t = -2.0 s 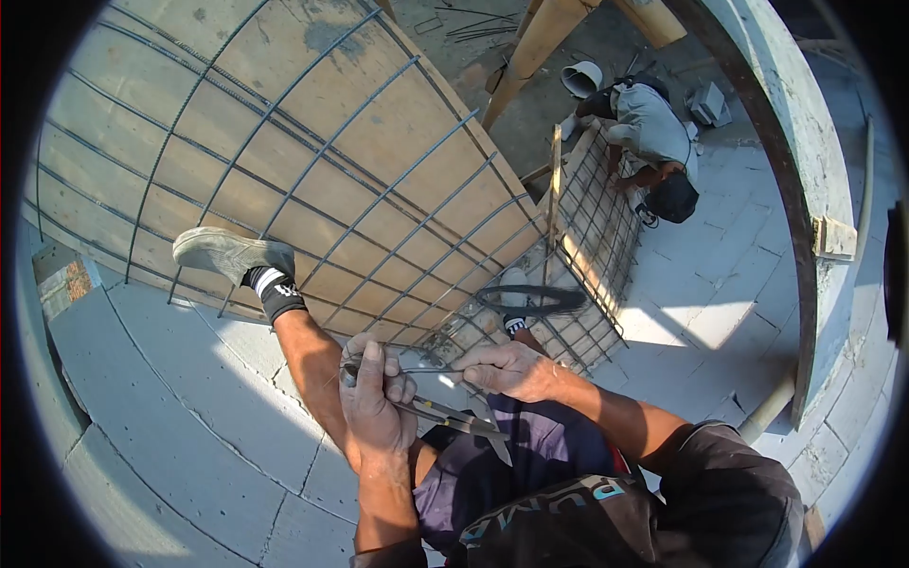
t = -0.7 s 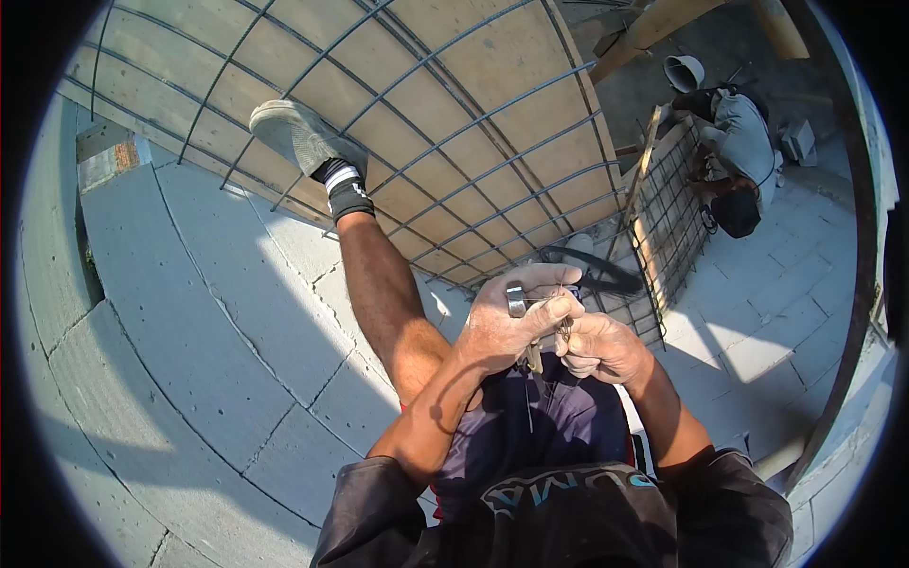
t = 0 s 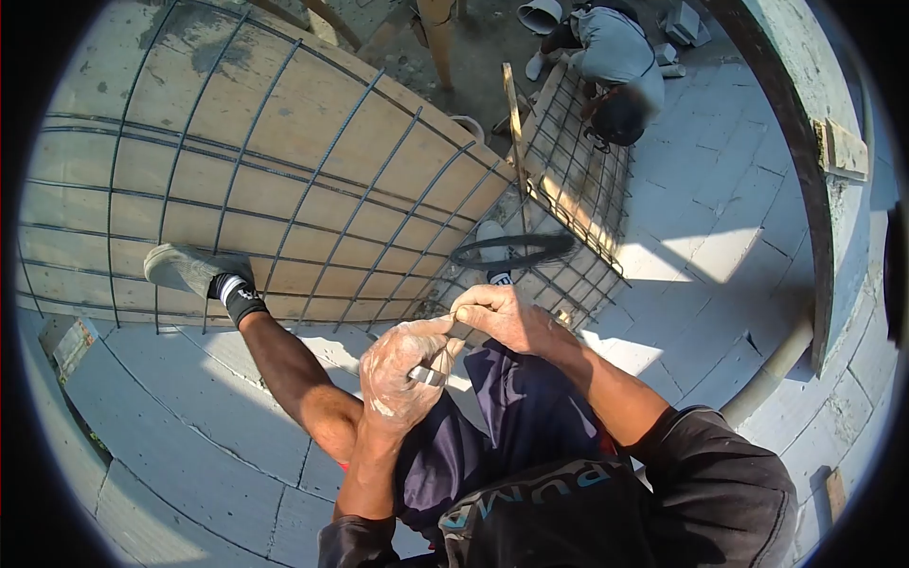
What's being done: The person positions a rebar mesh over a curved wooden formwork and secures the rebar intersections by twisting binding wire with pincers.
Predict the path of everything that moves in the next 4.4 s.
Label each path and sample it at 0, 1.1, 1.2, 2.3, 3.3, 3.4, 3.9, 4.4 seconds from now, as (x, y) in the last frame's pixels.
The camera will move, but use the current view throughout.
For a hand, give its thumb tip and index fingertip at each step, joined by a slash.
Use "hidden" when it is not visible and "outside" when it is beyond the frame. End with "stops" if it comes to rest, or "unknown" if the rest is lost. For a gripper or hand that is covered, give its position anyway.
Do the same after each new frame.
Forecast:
steel pincers with yellow bands: (438, 369) (518, 439) (524, 441) (423, 410) (336, 340) stops
thin strand of binding wire: (457, 335) (521, 400) (526, 402) (427, 385) (281, 319) (282, 317) (289, 321) (295, 327)
left hand: (457, 347)/(438, 340) (533, 411)/(518, 409) (539, 414)/(522, 412) (412, 390)/(410, 390) (309, 331)/(309, 329) (309, 324)/(307, 325) (307, 318)/(303, 320) (317, 318)/(300, 328)
right hand: (457, 313)/(453, 316) (529, 386)/(526, 387) (535, 389)/(531, 391) (438, 384)/(440, 387) (290, 309)/(287, 301) (285, 305)/(282, 301) (292, 315)/(290, 314) (291, 320)/(291, 314)

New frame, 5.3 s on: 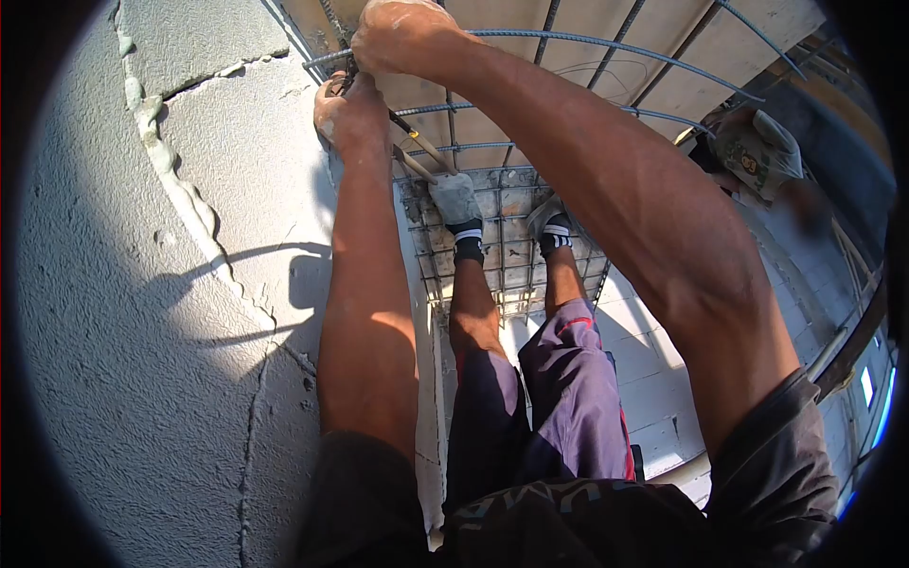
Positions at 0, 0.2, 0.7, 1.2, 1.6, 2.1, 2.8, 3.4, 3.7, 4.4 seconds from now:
steel pincers with yellow bands: (396, 131) (403, 131) (399, 122) (383, 127) (385, 127) (385, 127) (391, 128) (392, 133) (388, 143) (379, 157)
thin strand of binding wire: (349, 68) (350, 70) (354, 66) (361, 79) (357, 77) (365, 90) (367, 93) (369, 97) stops
left hand: (364, 74)/(358, 75) (374, 79)/(362, 80) (359, 84)/(359, 85) (338, 72)/(345, 69) (345, 64)/(346, 64) (344, 66)/(344, 67) (333, 60)/(341, 63) (334, 58)/(338, 63) (361, 49)/(362, 53) (367, 74)/(347, 73)
right hand: (367, 44)/(365, 34) (367, 44)/(366, 34) (370, 38)/(370, 27) (377, 87)/(367, 65) (369, 84)/(349, 70) (395, 101)/(375, 79) (400, 92)/(388, 83) (408, 98)/(390, 80) (386, 110)/(376, 103) (394, 150)/(386, 135)

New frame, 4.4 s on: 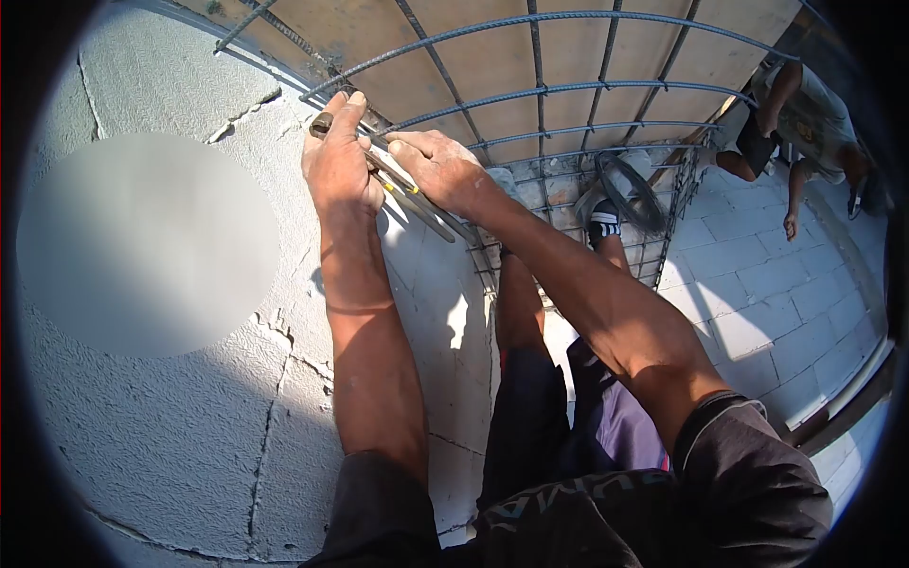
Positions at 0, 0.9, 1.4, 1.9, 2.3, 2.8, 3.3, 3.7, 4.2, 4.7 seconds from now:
steel pincers with yellow bands: (386, 173) (459, 143) (458, 143) (492, 122) (443, 138) (423, 159) (396, 160) (392, 158) (398, 158) (402, 171)
thin strand of binding wire: (372, 119) (387, 142) (408, 156) (412, 164) (413, 173) (407, 173) (398, 192) (399, 214) (402, 216) (457, 280)
left hand: (357, 98)/(343, 97) (330, 104)/(341, 98) (330, 88)/(358, 83) (344, 78)/(357, 83) (346, 81)/(348, 97) (341, 99)/(339, 94) (345, 115)/(342, 92) (346, 112)/(353, 88) (349, 115)/(350, 90) (382, 127)/(390, 152)
right hand: (398, 166)/(392, 150) (436, 173)/(442, 165) (438, 182)/(448, 171) (461, 155)/(464, 145) (449, 170)/(445, 114) (429, 200)/(421, 148) (410, 205)/(398, 150) (411, 200)/(400, 145) (407, 186)/(408, 143) (409, 144)/(387, 202)

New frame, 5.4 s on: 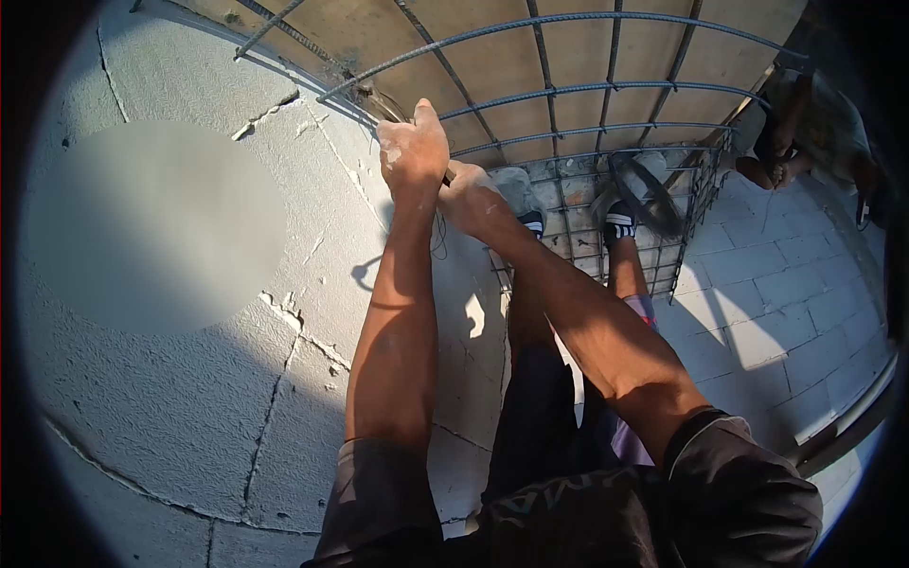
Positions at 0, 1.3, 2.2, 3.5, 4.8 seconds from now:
steel pincers with yellow bands: (426, 153) (424, 146) (421, 144) (511, 236) (528, 218)
thin strand of binding wire: (439, 234) (431, 250) (433, 238) (446, 161) (436, 131)
left hand: (417, 107)/(398, 134) (338, 97)/(357, 86) (348, 87)/(360, 80) (347, 86)/(360, 84) (349, 93)/(352, 94)
right hand: (423, 183)/(440, 188) (453, 167)/(437, 171) (455, 191)/(441, 165) (552, 272)/(525, 258) (563, 249)/(546, 235)

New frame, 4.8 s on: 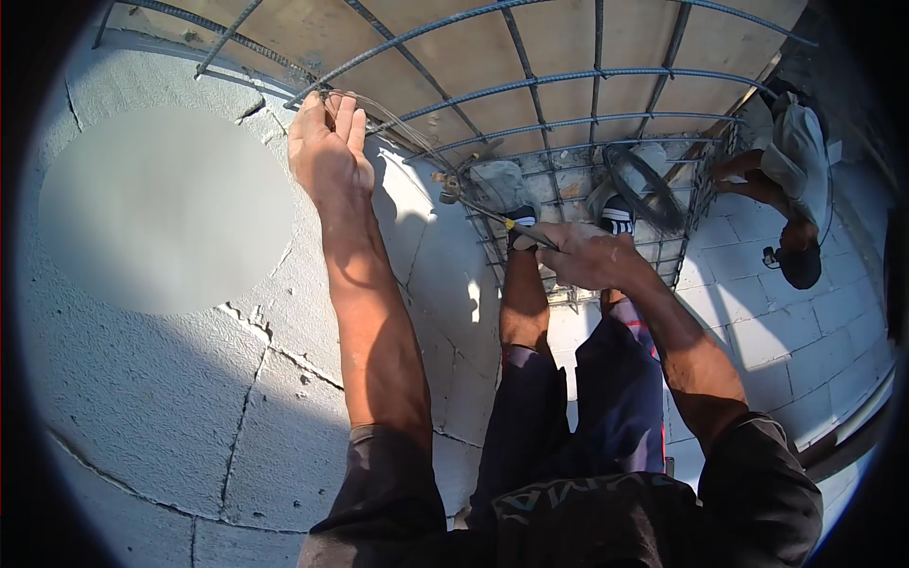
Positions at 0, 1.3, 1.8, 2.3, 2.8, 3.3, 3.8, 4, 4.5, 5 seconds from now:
steel pincers with yellow bands: (504, 220) (405, 197) outside hidden (406, 160) (361, 177) (367, 159) (379, 150) (366, 155) (388, 144)
thin strand of binding wire: (405, 131) (357, 108) (394, 147) (383, 146) (379, 125) (353, 133) hidden hidden hidden (380, 106)
left hand: (309, 100)/(317, 98) (334, 99)/(339, 100) (351, 111)/(325, 91) (331, 115)/(318, 96) (339, 109)/(311, 90) (337, 137)/(355, 131) (360, 129)/(367, 120) (369, 122)/(382, 110) (349, 122)/(364, 108) (355, 126)/(372, 117)
right hand: (541, 255)/(525, 238) (460, 245)/(410, 224) (440, 137)/(386, 117) (318, 422)/(267, 323) (419, 227)/(390, 189) (359, 190)/(337, 178) (360, 190)/(343, 168) (372, 182)/(358, 159) (361, 186)/(352, 168) (380, 166)/(427, 155)

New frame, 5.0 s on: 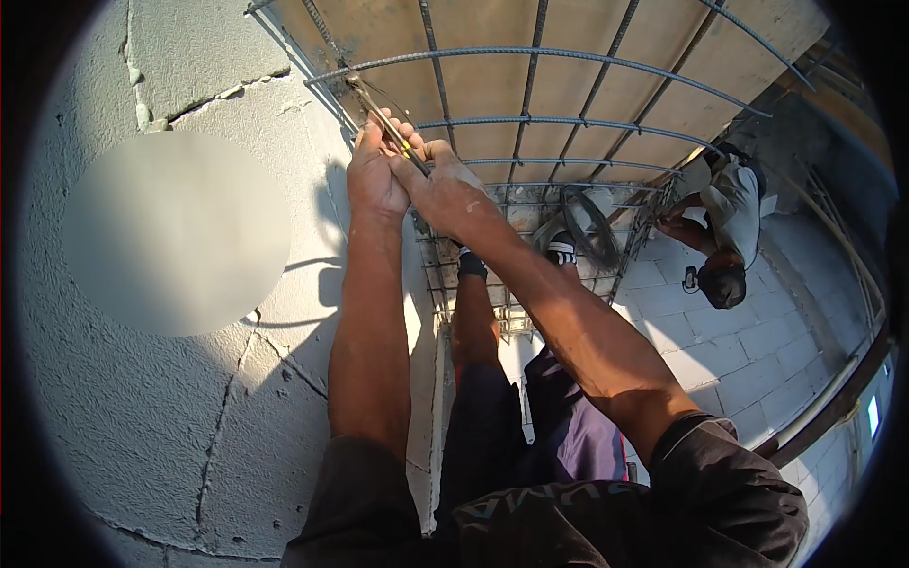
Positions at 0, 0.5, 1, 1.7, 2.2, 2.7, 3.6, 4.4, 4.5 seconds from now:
steel pincers with yellow bands: (402, 145) (390, 159) (416, 148) (418, 126) (395, 161) (399, 150) (426, 134) (383, 164) (390, 160)
thin strand of binding wire: (398, 108) (403, 230) hidden hidden (411, 283) (404, 260) hidden (410, 287) (412, 293)
left hand: (369, 121)/(386, 117) (374, 94)/(397, 98) (386, 84)/(394, 101) (391, 85)/(392, 101) (387, 85)/(404, 106) (369, 96)/(401, 102) (400, 83)/(412, 100) (387, 103)/(387, 133) (379, 98)/(402, 122)
right hand: (395, 162)/(430, 164) (392, 156)/(379, 205) (400, 197)/(427, 188) (450, 148)/(469, 144) (385, 189)/(399, 216) (436, 147)/(414, 170) (449, 180)/(464, 148) (383, 172)/(376, 215) (394, 164)/(385, 211)

